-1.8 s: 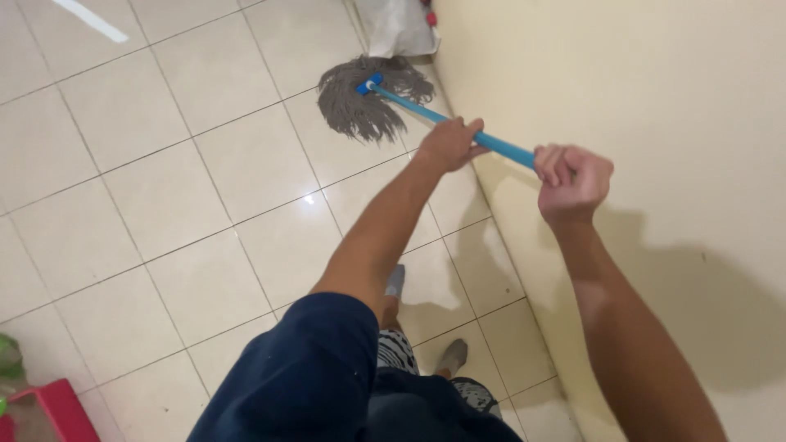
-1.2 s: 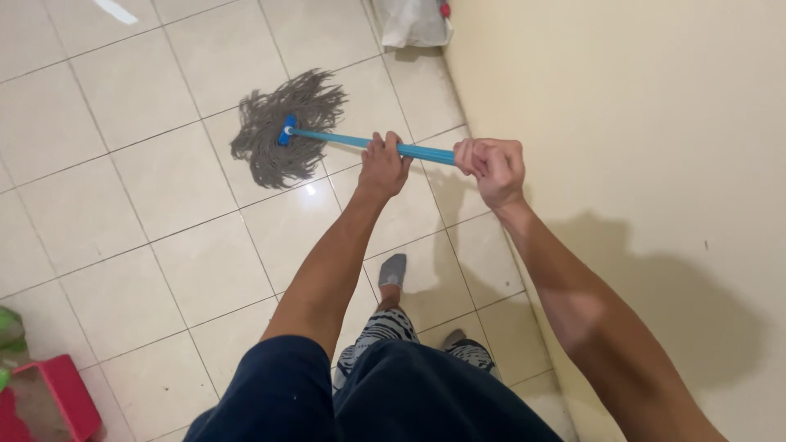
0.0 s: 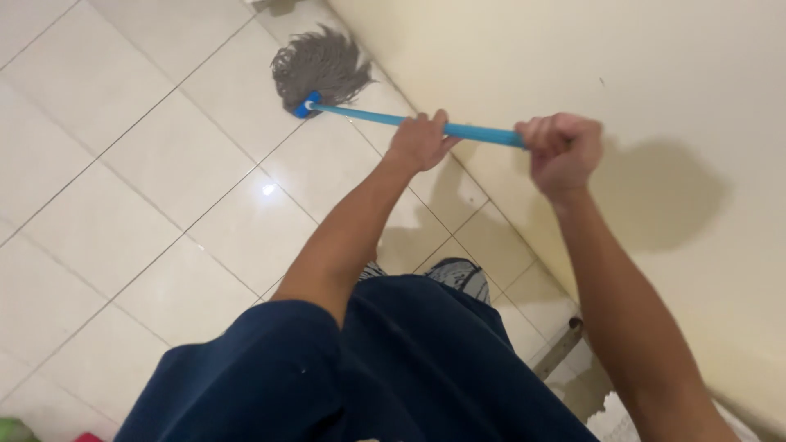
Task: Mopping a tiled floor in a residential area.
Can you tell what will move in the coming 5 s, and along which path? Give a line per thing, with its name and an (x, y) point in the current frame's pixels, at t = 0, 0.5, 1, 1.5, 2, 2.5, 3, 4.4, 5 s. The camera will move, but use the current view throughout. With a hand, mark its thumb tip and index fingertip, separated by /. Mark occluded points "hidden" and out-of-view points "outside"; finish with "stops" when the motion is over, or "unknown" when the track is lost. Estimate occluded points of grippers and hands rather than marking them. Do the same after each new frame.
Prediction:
string mop with blue handle: (366, 115) (348, 151) (368, 189) (379, 188) (360, 224) (467, 343) (496, 337) (520, 352) (555, 387)
left hand: (461, 138)/(440, 125) (414, 166)/(402, 151) (411, 207)/(401, 183) (308, 263)/(299, 246) (252, 283)/(244, 260) (318, 323)/(323, 295) (375, 367)/(371, 339) (414, 427)/(407, 398) (450, 429)/(445, 400)
right hand: (569, 116)/(570, 149) (476, 171)/(487, 196) (476, 218)/(469, 228) (471, 240)/(472, 228) (442, 330)/(453, 315) outside outside outside/(565, 433) outside

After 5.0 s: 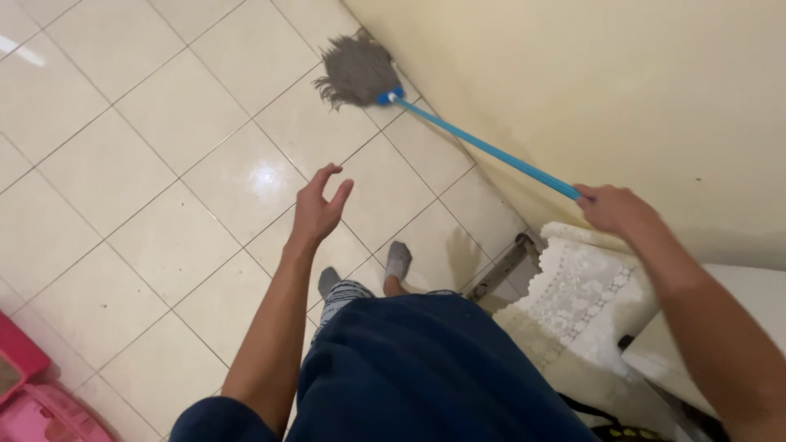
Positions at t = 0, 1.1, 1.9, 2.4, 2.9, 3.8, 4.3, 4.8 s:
string mop with blue handle: (459, 134) (441, 123) (385, 95) (406, 189) (363, 161) (354, 253) (291, 182) (294, 237)
left hand: (351, 183)/(339, 169) (355, 207)/(345, 197) (310, 218)/(297, 205) (279, 219)/(265, 200) (167, 275)/(150, 254) (185, 299)/(179, 277) (127, 326)/(119, 306) (166, 369)/(156, 346)
right hand: (581, 200)/(575, 186) (541, 204)/(534, 184) (454, 170)/(451, 153) (512, 283)/(505, 261) (443, 234)/(440, 222) (456, 347)/(448, 317) (361, 257)/(361, 240) (369, 317)/(370, 293)

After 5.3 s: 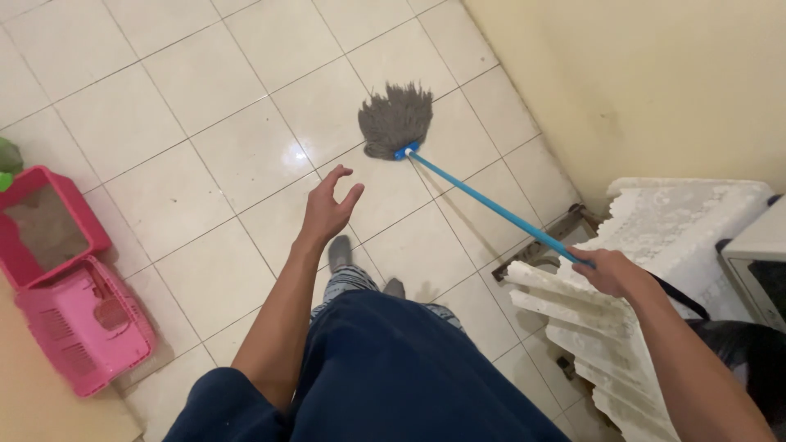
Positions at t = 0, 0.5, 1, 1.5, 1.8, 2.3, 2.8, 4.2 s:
string mop with blue handle: (464, 188) (374, 91) (380, 137) (408, 161) (349, 102) (358, 162) (367, 194) (291, 286)
left hand: (362, 187)/(351, 171) (271, 150)/(260, 135) (270, 156)/(261, 142) (280, 159)/(271, 146) (236, 168)/(228, 156) (258, 216)/(246, 202) (239, 235)/(229, 221) (129, 357)/(125, 337)
right hand: (575, 267)/(565, 247) (431, 157)/(432, 143) (455, 230)/(451, 210) (521, 237)/(510, 216) (426, 171)/(423, 158) (447, 243)/(441, 223) (471, 263)/(464, 245) (389, 371)/(385, 346)

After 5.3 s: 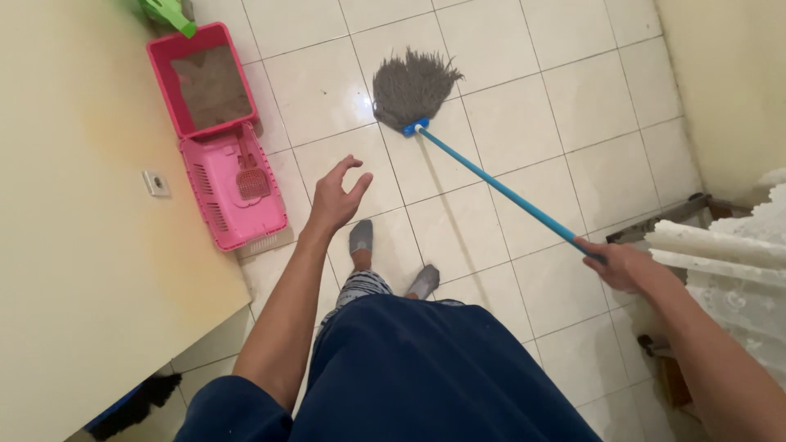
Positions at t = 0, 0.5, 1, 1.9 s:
string mop with blue handle: (475, 169) (412, 86) (415, 124) (386, 94)
left hand: (370, 178)/(359, 165) (326, 162)/(315, 150) (336, 183)/(325, 170) (313, 171)/(300, 161)
right hand: (585, 260)/(574, 238) (485, 160)/(479, 147) (488, 214)/(483, 197) (477, 159)/(470, 146)

